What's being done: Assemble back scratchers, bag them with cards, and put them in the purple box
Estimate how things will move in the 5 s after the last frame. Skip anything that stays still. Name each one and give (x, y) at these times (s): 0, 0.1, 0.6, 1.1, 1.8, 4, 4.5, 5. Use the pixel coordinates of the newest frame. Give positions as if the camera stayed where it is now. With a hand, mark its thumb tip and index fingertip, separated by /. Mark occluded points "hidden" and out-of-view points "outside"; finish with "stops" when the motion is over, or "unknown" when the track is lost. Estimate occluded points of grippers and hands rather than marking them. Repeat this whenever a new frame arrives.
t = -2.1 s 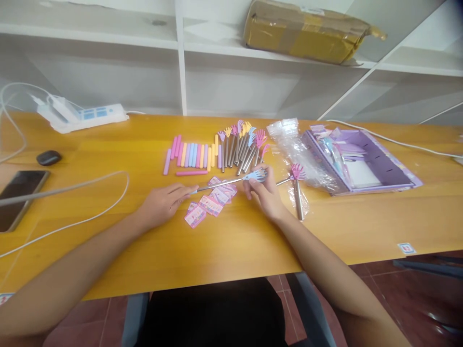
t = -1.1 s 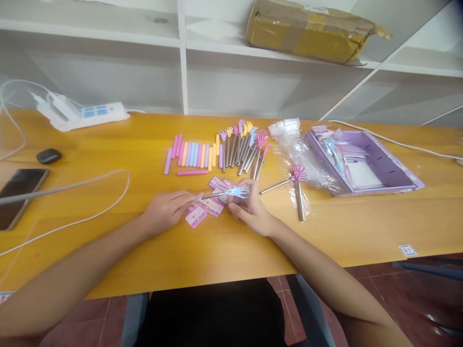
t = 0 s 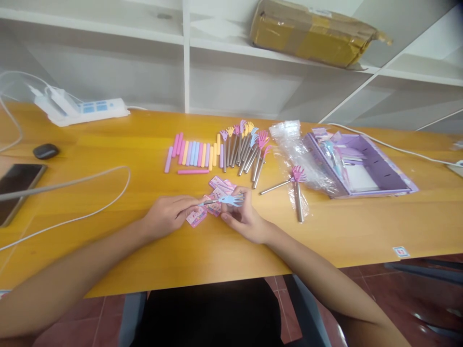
blue telescopic back scratcher: (205, 203) (206, 203) (214, 212) (214, 220) (214, 225) (353, 199) (354, 200) (323, 184)
left hand: (196, 208)/(206, 201) (196, 209)/(206, 201) (198, 218)/(210, 208) (199, 226)/(211, 218) (200, 229)/(209, 223) (204, 234)/(209, 226) (201, 216)/(207, 214) (200, 209)/(205, 210)
right hand: (224, 214)/(231, 204) (225, 213)/(231, 203) (233, 216)/(222, 200) (239, 215)/(220, 220) (234, 236)/(214, 226) unknown

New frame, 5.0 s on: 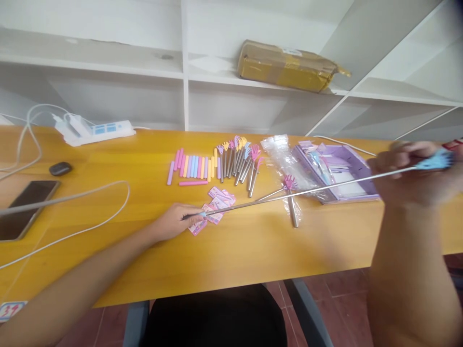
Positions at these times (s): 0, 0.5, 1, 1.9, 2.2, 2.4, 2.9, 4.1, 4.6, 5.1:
blue telescopic back scratcher: (307, 191) (210, 204) (203, 211) (206, 214) (206, 214) (206, 214) (207, 213) (291, 190) (292, 188) (271, 186)
left hand: (202, 217)/(206, 219) (198, 211)/(203, 214) (200, 215)/(204, 215) (201, 218)/(204, 218) (201, 218)/(205, 218) (201, 219)/(204, 219) (202, 217)/(195, 226) (205, 220)/(210, 230) (204, 218)/(200, 230) (202, 216)/(194, 230)
right hand: (425, 138)/(382, 157) (253, 176)/(221, 192) (227, 197)/(204, 204) (217, 204)/(209, 215) (216, 205)/(209, 216) (215, 205)/(209, 217) (219, 202)/(209, 215) (411, 133)/(378, 147) (405, 145)/(377, 146) (368, 127)/(341, 141)

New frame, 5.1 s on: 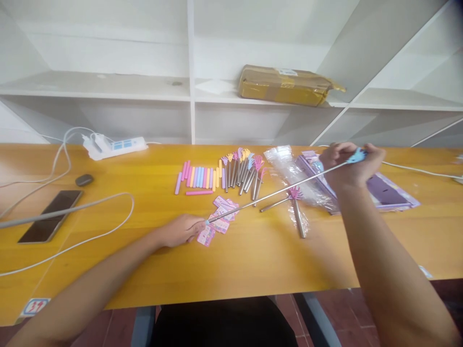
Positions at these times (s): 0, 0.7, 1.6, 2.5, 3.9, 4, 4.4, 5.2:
blue telescopic back scratcher: (273, 195) (206, 219) (209, 220) (206, 219) hidden hidden (209, 210) (215, 211)
clear plastic bag: hidden hidden hidden hidden (216, 193) (214, 198) (217, 204) (183, 195)
right hand: (367, 138)/(341, 152) (229, 197)/(212, 212) (226, 219)/(224, 221) (302, 183)/(312, 178) (226, 186)/(227, 189) (222, 189)/(223, 193) (208, 212)/(208, 215) (213, 212)/(216, 221)

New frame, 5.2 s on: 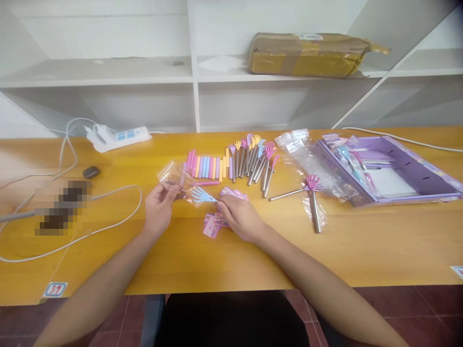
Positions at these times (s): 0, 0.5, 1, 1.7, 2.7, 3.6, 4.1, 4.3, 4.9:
blue telescopic back scratcher: (221, 202) (219, 202) (214, 205) (205, 203) (186, 196) (194, 189) (186, 182) (189, 185) (194, 185)
clear plastic bag: (185, 186) (190, 189) (191, 194) (185, 197) (170, 181) (192, 183) (184, 182) (187, 183) (189, 179)
left hand: (177, 186)/(176, 191) (192, 196)/(190, 194) (195, 199)/(197, 200) (185, 193)/(186, 193) (180, 186)/(182, 189) (209, 213)/(208, 215) (200, 201)/(200, 200) (204, 204)/(202, 198) (211, 220)/(209, 205)
right hand: (218, 203)/(221, 212) (218, 203)/(217, 210) (215, 206)/(210, 192) (213, 211)/(210, 192) (208, 223)/(210, 225) (204, 228)/(207, 205) (206, 239)/(207, 213) (210, 225)/(210, 223) (210, 217)/(210, 213)

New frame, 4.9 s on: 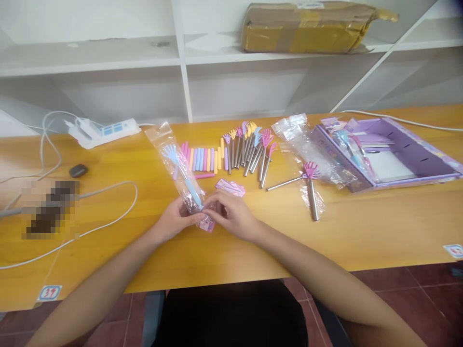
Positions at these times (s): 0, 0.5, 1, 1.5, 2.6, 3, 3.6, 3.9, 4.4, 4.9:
blue telescopic back scratcher: (186, 180) (187, 184) (214, 220) (208, 253) (207, 264) stops
clear plastic bag: (181, 173) (180, 175) (216, 212) (207, 254) (206, 261) (202, 260) (203, 260) (205, 259) stops
pink label card: hidden hidden hidden hidden hidden (220, 203) (221, 193) (212, 187) (209, 194) (206, 200)
left hand: (206, 215)/(204, 200) (204, 211)/(203, 204) (209, 253)/(216, 245) (193, 198)/(194, 191) (203, 212)/(205, 202) (195, 196)/(194, 197) (194, 197)/(196, 198) (191, 198)/(201, 196) (186, 196)/(201, 193) (188, 197)/(203, 191)
right hand: (204, 212)/(205, 208) (205, 207)/(209, 210) (216, 192)/(215, 195) (200, 225)/(194, 218) (216, 203)/(221, 192) (216, 212)/(217, 194) (218, 190)/(225, 193) (218, 189)/(222, 188) (215, 193)/(218, 193) (215, 194)/(212, 195)

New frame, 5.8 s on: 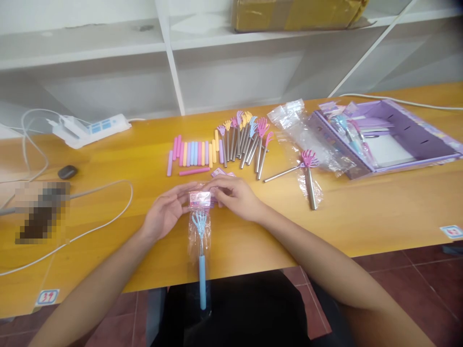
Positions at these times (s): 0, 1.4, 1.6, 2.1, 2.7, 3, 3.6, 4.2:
blue telescopic back scratcher: (202, 257) (203, 254) (203, 256) (203, 257) (199, 248) (200, 245) (421, 57) (361, 136)
clear plastic bag: (201, 254) (202, 252) (202, 253) (202, 254) (198, 250) (199, 249) (434, 48) (355, 132)
pink label card: (200, 200) (197, 202) (197, 200) (195, 198) (190, 189) (187, 188) (324, 134) (333, 109)
left hand: (180, 193)/(197, 185) (187, 194)/(193, 195) (189, 194)/(190, 196) (194, 199)/(190, 191) (187, 192)/(183, 185) (183, 189)/(179, 182) (175, 186)/(184, 184) (179, 187)/(187, 185)
right hand: (213, 189)/(204, 193) (212, 202)/(196, 195) (210, 204)/(196, 196) (212, 203)/(202, 203) (205, 199)/(204, 200) (192, 235)/(201, 234) (359, 91)/(351, 85) (354, 137)/(354, 133)

